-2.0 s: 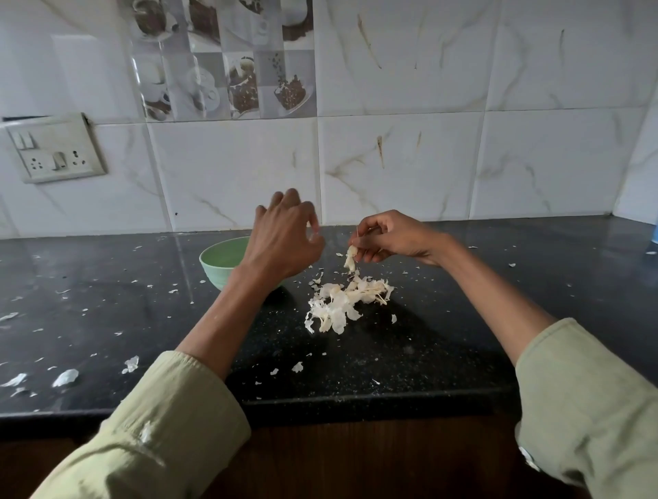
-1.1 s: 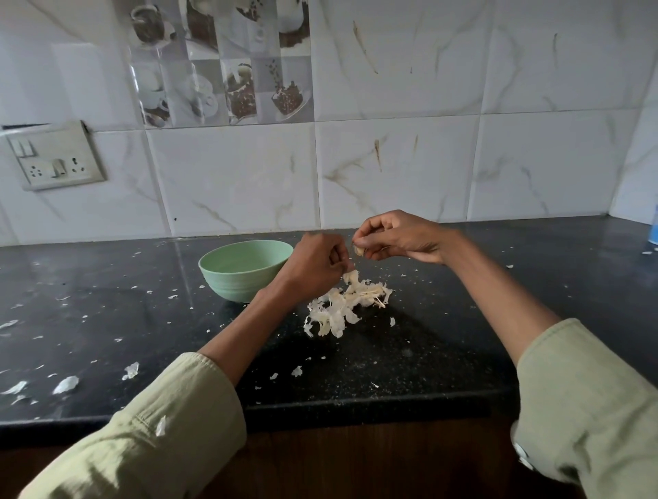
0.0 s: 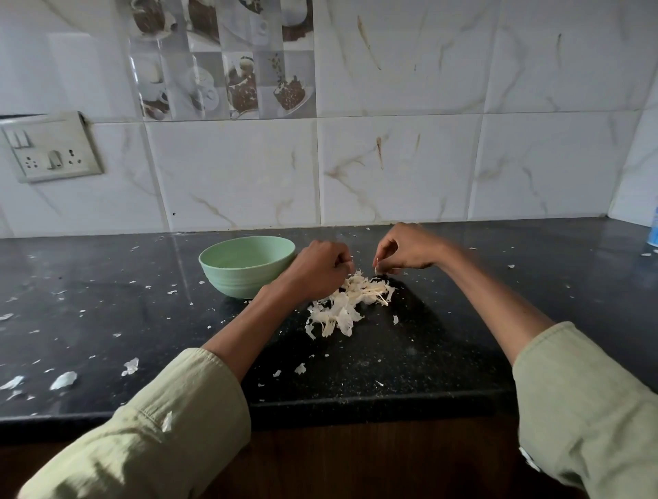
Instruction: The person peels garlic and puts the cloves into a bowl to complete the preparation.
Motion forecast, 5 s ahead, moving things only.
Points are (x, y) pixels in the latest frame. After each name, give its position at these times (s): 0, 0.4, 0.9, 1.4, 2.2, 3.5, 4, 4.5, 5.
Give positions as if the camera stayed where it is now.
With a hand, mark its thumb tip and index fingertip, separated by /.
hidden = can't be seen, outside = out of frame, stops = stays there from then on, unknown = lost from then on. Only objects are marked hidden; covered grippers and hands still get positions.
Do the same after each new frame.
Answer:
small garlic clove: (377, 271) (375, 262) (373, 251) (370, 240) (356, 254) (352, 247) (351, 239) stops
left hand: (349, 263)/(348, 268) (344, 262)/(348, 266) (333, 264)/(333, 270) (344, 256)/(340, 263) (352, 264)/(346, 259) (352, 257)/(348, 253) (350, 242)/(342, 245) (346, 242)/(339, 246) (343, 241)/(343, 243)
right hand: (375, 274)/(376, 271) (370, 272)/(378, 269) (369, 269)/(378, 264) (376, 240)/(382, 242) (354, 256)/(367, 262) (356, 249)/(357, 245) (355, 242)/(359, 235) stops

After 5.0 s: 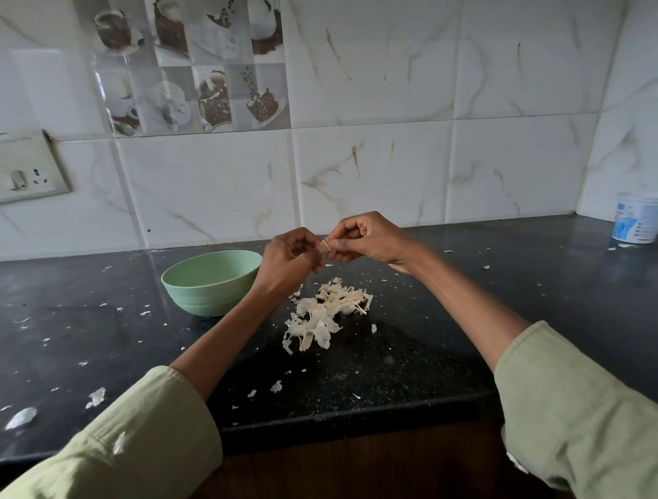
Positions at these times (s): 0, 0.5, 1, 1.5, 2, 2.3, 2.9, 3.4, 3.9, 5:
small garlic clove: (326, 245) (329, 246) (332, 243) (325, 244) (323, 245) (322, 243) (320, 240) (314, 227) (325, 236) (318, 234)
left hand: (319, 252)/(319, 254) (316, 248)/(322, 256) (333, 266)/(324, 261) (331, 251)/(320, 256) (318, 249)/(323, 258) (311, 248)/(327, 254) (315, 242)/(320, 244) (308, 236)/(310, 228) (321, 235)/(317, 240) (307, 235)/(317, 247)
right hand: (332, 249)/(331, 245) (334, 241)/(331, 243) (334, 242)/(334, 241) (328, 243)/(333, 246) (322, 236)/(325, 242) (324, 228)/(325, 239) (328, 236)/(333, 246) (326, 276)/(335, 283) (328, 282)/(338, 275) (321, 228)/(323, 247)

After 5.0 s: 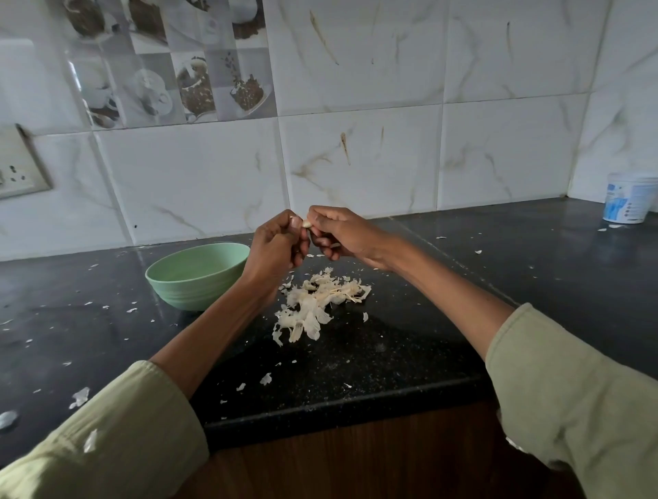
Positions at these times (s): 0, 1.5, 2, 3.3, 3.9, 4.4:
left hand: (296, 224)/(305, 237) (302, 218)/(305, 233) (310, 220)/(305, 224) (306, 218)/(304, 222) (286, 226)/(294, 226) (299, 215)/(301, 220)
right hand: (309, 217)/(311, 236) (306, 213)/(312, 231) (317, 213)/(312, 230) (311, 213)/(317, 226) (303, 226)/(309, 234) (306, 217)/(315, 216)

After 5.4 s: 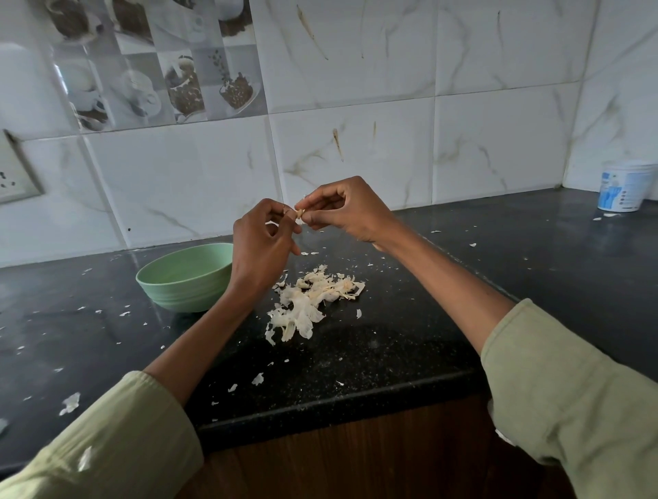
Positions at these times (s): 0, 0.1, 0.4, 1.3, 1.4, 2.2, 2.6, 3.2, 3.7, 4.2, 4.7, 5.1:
left hand: (291, 212)/(292, 219) (291, 211)/(295, 217) (298, 214)/(298, 222) (288, 212)/(290, 220) (289, 212)/(291, 221) (305, 214)/(295, 215) (303, 218)/(298, 213) (296, 211)/(292, 214) (297, 213)/(295, 217) (293, 217)/(292, 223) (293, 212)/(295, 218) (280, 209)/(290, 217)

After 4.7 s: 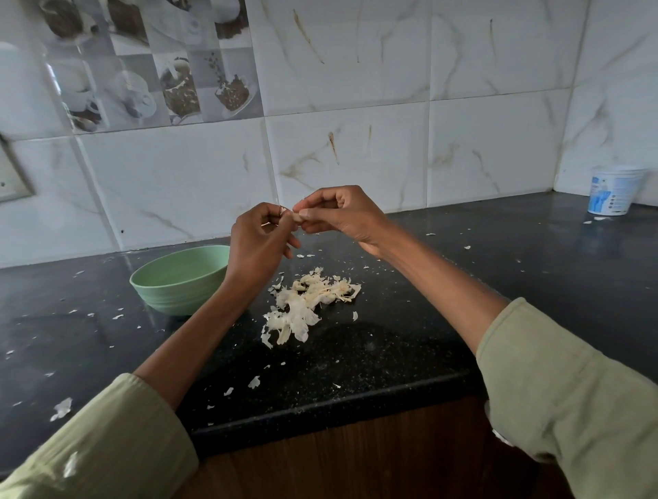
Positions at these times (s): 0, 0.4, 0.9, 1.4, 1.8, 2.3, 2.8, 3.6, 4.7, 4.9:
small garlic clove: (296, 217) (296, 217) (296, 221) (300, 220) (298, 223) (310, 219) (311, 229) hidden hidden hidden
small garlic clove: hidden hidden hidden hidden hidden hidden hidden hidden (305, 275) (313, 252)
left hand: (290, 214)/(292, 221) (277, 212)/(287, 219) (288, 216)/(285, 229) (296, 233)/(298, 227) (301, 231)/(299, 237) (302, 228)/(308, 252) (322, 241)/(294, 238) (231, 223)/(227, 247) (296, 253)/(299, 251) (305, 256)/(302, 247)
right hand: (303, 218)/(300, 212) (306, 218)/(304, 212) (300, 219)/(302, 217) (303, 218)/(310, 214) (301, 222)/(306, 221) (315, 215)/(314, 217) (312, 228)/(315, 222) (306, 276)/(316, 272) (307, 272)/(307, 267) (311, 247)/(311, 248)

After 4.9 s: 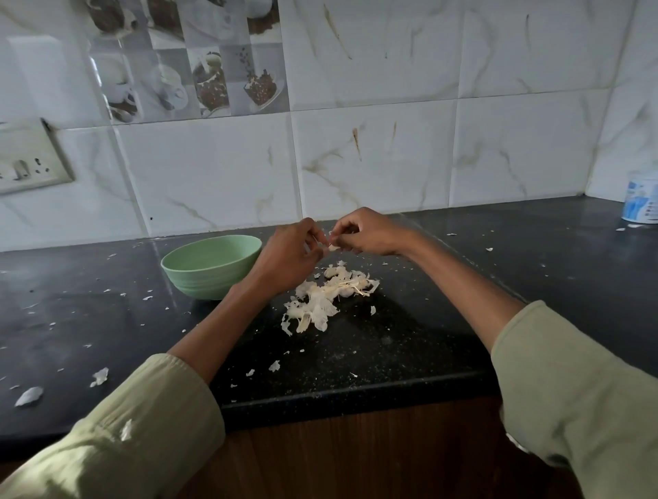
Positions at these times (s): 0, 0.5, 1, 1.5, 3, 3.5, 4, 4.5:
small garlic clove: (333, 246) (329, 234) (348, 262) hidden (323, 231) (322, 233) (331, 223) (329, 219)
left hand: (326, 249)/(323, 241) (328, 247)/(322, 234) (320, 252)/(324, 250) (320, 258)/(326, 254) (323, 230)/(317, 234) (319, 234)/(316, 235) (316, 237)/(321, 238) (330, 246)/(324, 246)
right hand: (332, 241)/(331, 242) (326, 242)/(330, 238) (348, 262)/(354, 257) (362, 262)/(360, 260) (325, 237)/(329, 226) (326, 241)/(328, 230) (335, 224)/(334, 217) (335, 223)/(328, 218)

